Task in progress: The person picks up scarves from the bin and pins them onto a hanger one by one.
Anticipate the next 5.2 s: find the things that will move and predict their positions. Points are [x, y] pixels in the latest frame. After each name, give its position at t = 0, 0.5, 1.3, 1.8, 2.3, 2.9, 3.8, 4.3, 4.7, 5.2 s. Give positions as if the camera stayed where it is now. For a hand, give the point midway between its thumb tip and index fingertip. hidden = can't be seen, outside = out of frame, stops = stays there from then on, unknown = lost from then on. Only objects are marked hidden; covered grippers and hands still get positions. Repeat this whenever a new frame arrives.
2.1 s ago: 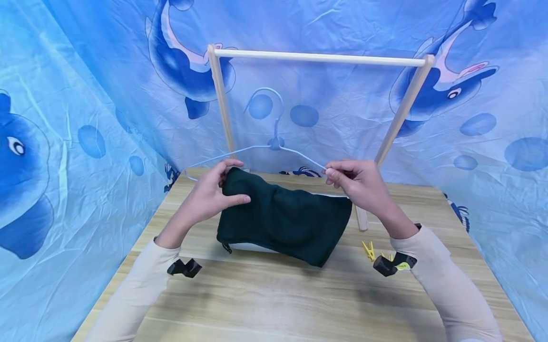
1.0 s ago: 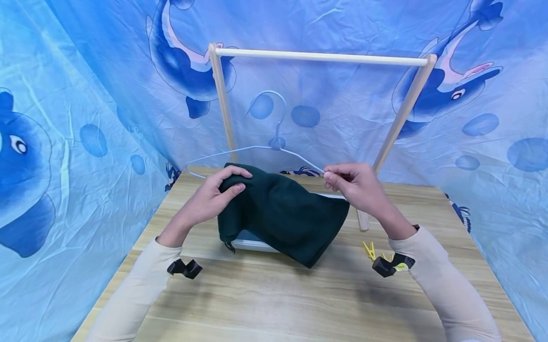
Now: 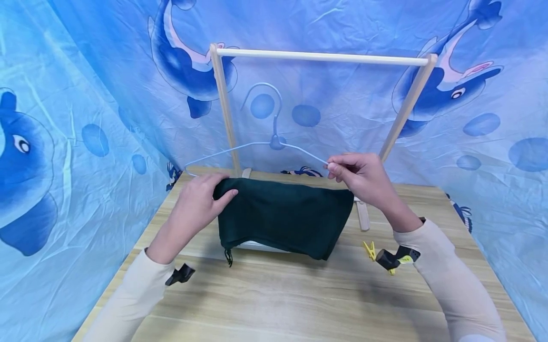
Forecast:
dark green scarf: [283, 217] [285, 218] [280, 224] [279, 226] [277, 219] [279, 226] [279, 226] [274, 225] [278, 221] [275, 215]
light blue wire hanger: [275, 143] [273, 143] [266, 143] [265, 147] [263, 148] [266, 142] [264, 140] [267, 142] [274, 142] [274, 143]
left hand: [225, 184] [244, 190] [305, 202] [305, 195] [303, 182] [314, 203] [313, 199] [306, 198] [296, 192] [234, 168]
right hand: [325, 166] [322, 165] [318, 166] [317, 172] [314, 174] [317, 169] [316, 166] [318, 168] [323, 165] [323, 164]

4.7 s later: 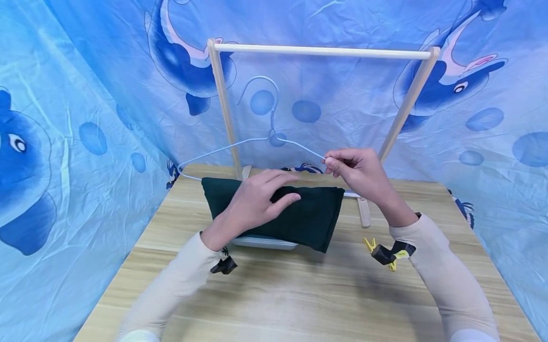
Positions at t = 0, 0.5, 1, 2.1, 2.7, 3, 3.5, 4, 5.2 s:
dark green scarf: [277, 219] [275, 213] [274, 210] [269, 209] [266, 205] [260, 201] stops
light blue wire hanger: [272, 139] [273, 139] [275, 137] [275, 129] [272, 129] [266, 125] [261, 123] stops
yellow clothespin: [392, 265] [392, 265] [392, 265] [392, 265] [392, 265] [392, 265] [392, 265] [392, 265] [384, 253]
left hand: [295, 189] [232, 165] [203, 153] [193, 153] [189, 152] [183, 149] stops
right hand: [322, 161] [322, 160] [325, 158] [324, 151] [331, 146] [361, 148] [390, 187] [387, 234] [382, 253]

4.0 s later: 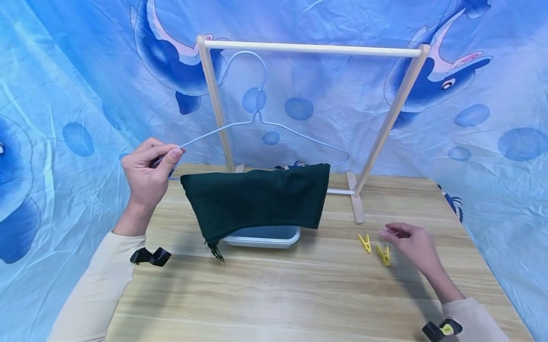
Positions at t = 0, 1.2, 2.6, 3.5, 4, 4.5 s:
light blue wire hanger: [257, 122] [255, 124] [260, 124] [265, 125] [268, 125] [270, 124]
yellow clothespin: [384, 255] [382, 249] [355, 195] [275, 168] [234, 161] [210, 167]
left hand: [172, 147] [171, 150] [177, 151] [182, 152] [185, 152] [188, 153]
right hand: [380, 230] [376, 249] [359, 194] [279, 162] [233, 160] [205, 160]

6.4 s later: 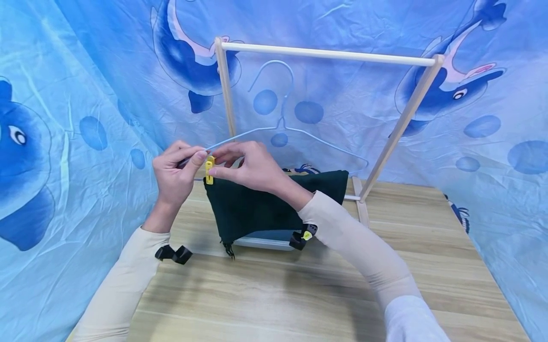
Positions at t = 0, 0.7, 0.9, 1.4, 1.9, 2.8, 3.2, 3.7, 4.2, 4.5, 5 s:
yellow clothespin: [371, 245] [371, 245] [371, 245] [371, 245] [371, 245] [371, 246] [370, 241] [373, 236] [375, 229] [377, 222] [381, 200]
right hand: [204, 164] [268, 155] [291, 158] [341, 182] [365, 216] [364, 243] [362, 243] [367, 239] [372, 235] [374, 227] [377, 203]

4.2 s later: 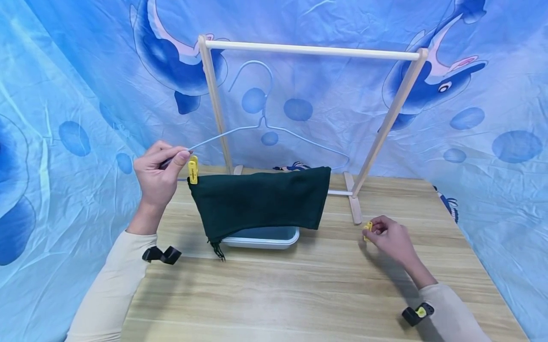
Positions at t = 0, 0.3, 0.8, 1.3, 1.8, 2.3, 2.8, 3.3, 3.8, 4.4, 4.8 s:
light blue wire hanger: [263, 126] [265, 127] [265, 128] [266, 128] [267, 128] [269, 128] [273, 129] [276, 134] stops
yellow clothespin: [367, 228] [369, 221] [373, 201] [368, 182] [355, 165] [347, 164] [343, 172] [341, 177] [336, 173] [339, 175] [340, 173]
right hand: [365, 230] [366, 223] [369, 200] [369, 182] [359, 168] [350, 163] [343, 165] [336, 172] [332, 172] [339, 151] [321, 145]

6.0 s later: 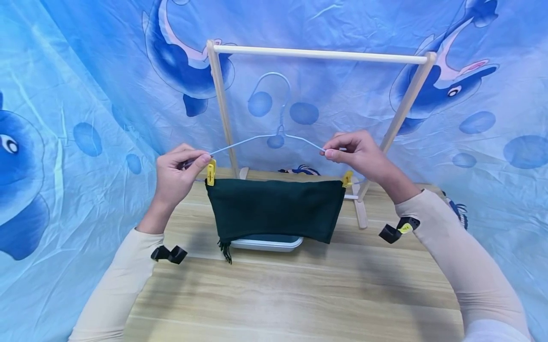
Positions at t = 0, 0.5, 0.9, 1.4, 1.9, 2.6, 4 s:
dark green scarf: [275, 208] [281, 209] [293, 205] [311, 202] [330, 188] [350, 164] [336, 172]
light blue wire hanger: [282, 134] [289, 132] [309, 123] [333, 114] [361, 92] [377, 67] [343, 102]
yellow clothespin: [211, 172] [217, 169] [230, 159] [246, 150] [270, 126] [296, 101] [292, 123]
yellow clothespin: [348, 180] [355, 181] [374, 182] [401, 180] [429, 171] [440, 146] [393, 157]
left hand: [202, 156] [196, 147] [195, 133] [213, 134] [224, 133] stops
right hand: [320, 152] [330, 153] [350, 149] [377, 143] [406, 124] [420, 98] [373, 121]

